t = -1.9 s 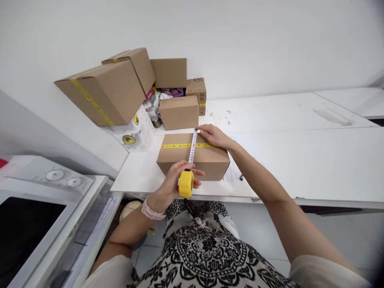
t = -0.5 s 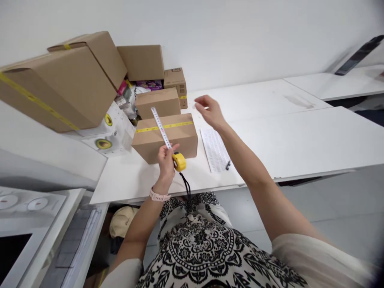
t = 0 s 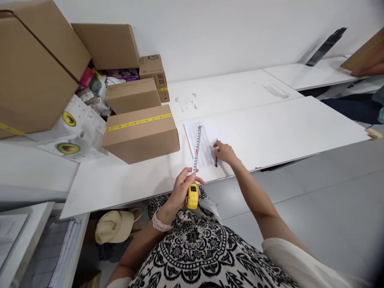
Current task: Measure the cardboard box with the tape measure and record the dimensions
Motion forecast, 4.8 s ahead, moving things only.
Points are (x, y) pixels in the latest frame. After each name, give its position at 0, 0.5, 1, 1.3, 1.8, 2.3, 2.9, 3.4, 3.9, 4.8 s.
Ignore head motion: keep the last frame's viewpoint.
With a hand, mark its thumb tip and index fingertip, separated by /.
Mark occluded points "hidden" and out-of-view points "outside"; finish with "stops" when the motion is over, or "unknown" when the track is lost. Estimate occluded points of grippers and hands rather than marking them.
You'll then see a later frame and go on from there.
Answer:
yellow tape measure: (193, 197) (195, 201) (198, 214) (195, 196) (177, 171) (181, 161) (177, 160) stops
black pen: (217, 154) (237, 147) (239, 160) (230, 169) (236, 157) (231, 158) (236, 156) stops
left hand: (197, 173)/(196, 172) (202, 180)/(201, 180) (207, 200)/(207, 200) (204, 205)/(196, 188) (182, 175)/(174, 160) (189, 164)/(188, 155) (214, 180)/(216, 165) stops
right hand: (216, 150)/(214, 148) (229, 145)/(231, 146) (227, 152)/(223, 152) (218, 161)/(213, 161) (231, 150)/(222, 146) (216, 153)/(217, 153) (218, 155)/(223, 159) stops

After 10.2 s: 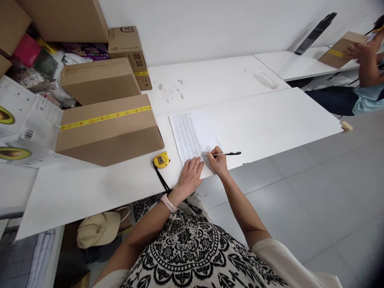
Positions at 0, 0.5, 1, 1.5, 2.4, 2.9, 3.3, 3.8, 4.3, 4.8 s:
yellow tape measure: (161, 160) (161, 160) (164, 161) (167, 164) (81, 194) (58, 176) (51, 149) (53, 146) (55, 146) (56, 151)
cardboard box with yellow tape stripe: (110, 130) (110, 130) (110, 130) (110, 130) (110, 130) (120, 150) (122, 139) (120, 152) (109, 158) (109, 158)
black pen: (223, 154) (228, 155) (214, 151) (202, 157) stops
left hand: (201, 178)/(203, 162) (201, 178)/(203, 163) (174, 169)/(173, 156) (169, 172)/(162, 155) (85, 199)/(78, 172) (49, 179)/(66, 172) (43, 139)/(54, 147) (52, 137)/(59, 141) (49, 138)/(65, 145) (46, 144)/(62, 150)
right hand: (209, 153)/(213, 156) (210, 150)/(214, 154) (218, 144)/(210, 138) (180, 160)/(176, 163) (162, 134)/(166, 140) (159, 126)/(165, 135) (152, 106)/(158, 113) (163, 124)/(167, 131) (156, 127)/(165, 136) (155, 128)/(165, 138)

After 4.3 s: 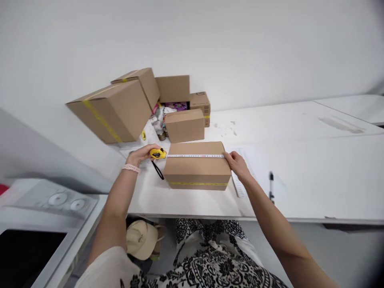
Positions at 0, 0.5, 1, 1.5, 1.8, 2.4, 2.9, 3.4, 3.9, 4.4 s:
yellow tape measure: (158, 154) (157, 157) (160, 156) (199, 189) (201, 184) (195, 205) (196, 207) (195, 208) (195, 207) (186, 200)
left hand: (160, 148)/(163, 154) (158, 151)/(160, 157) (164, 153)/(169, 155) (206, 185)/(206, 179) (207, 177)/(204, 175) (199, 194)/(198, 191) (200, 197)/(198, 192) (200, 196)/(198, 192) (199, 195)/(198, 192) (189, 194)/(188, 188)
right hand: (223, 152)/(228, 160) (222, 153)/(227, 162) (221, 153)/(228, 161) (204, 145)/(214, 152) (194, 136)/(202, 141) (194, 142)/(200, 142) (203, 143)/(203, 145) (196, 139)/(199, 140) (194, 142)/(200, 142) (203, 123)/(207, 125)

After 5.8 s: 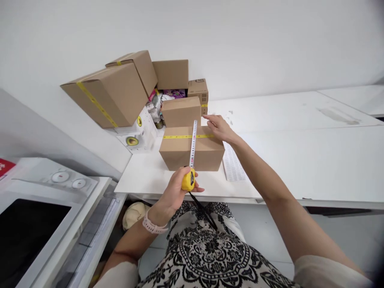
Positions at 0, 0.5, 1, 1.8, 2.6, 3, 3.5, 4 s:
yellow tape measure: (188, 179) (193, 182) (194, 185) (224, 190) (201, 178) stops
black pen: (258, 163) (258, 163) (258, 163) (258, 163) (269, 168) (278, 178) (276, 175) (273, 175)
left hand: (192, 167)/(193, 172) (196, 169)/(198, 174) (197, 171)/(198, 176) (229, 198)/(220, 170) (208, 178)/(206, 169) (241, 195)/(243, 182) (248, 195)/(249, 180) (248, 195)/(250, 180)
right hand: (208, 123)/(202, 119) (197, 127)/(195, 132) (195, 126)/(198, 133) (236, 177)/(234, 172) (270, 163)/(265, 160) (275, 165)/(264, 168) (253, 168)/(257, 173) (252, 170)/(259, 176)

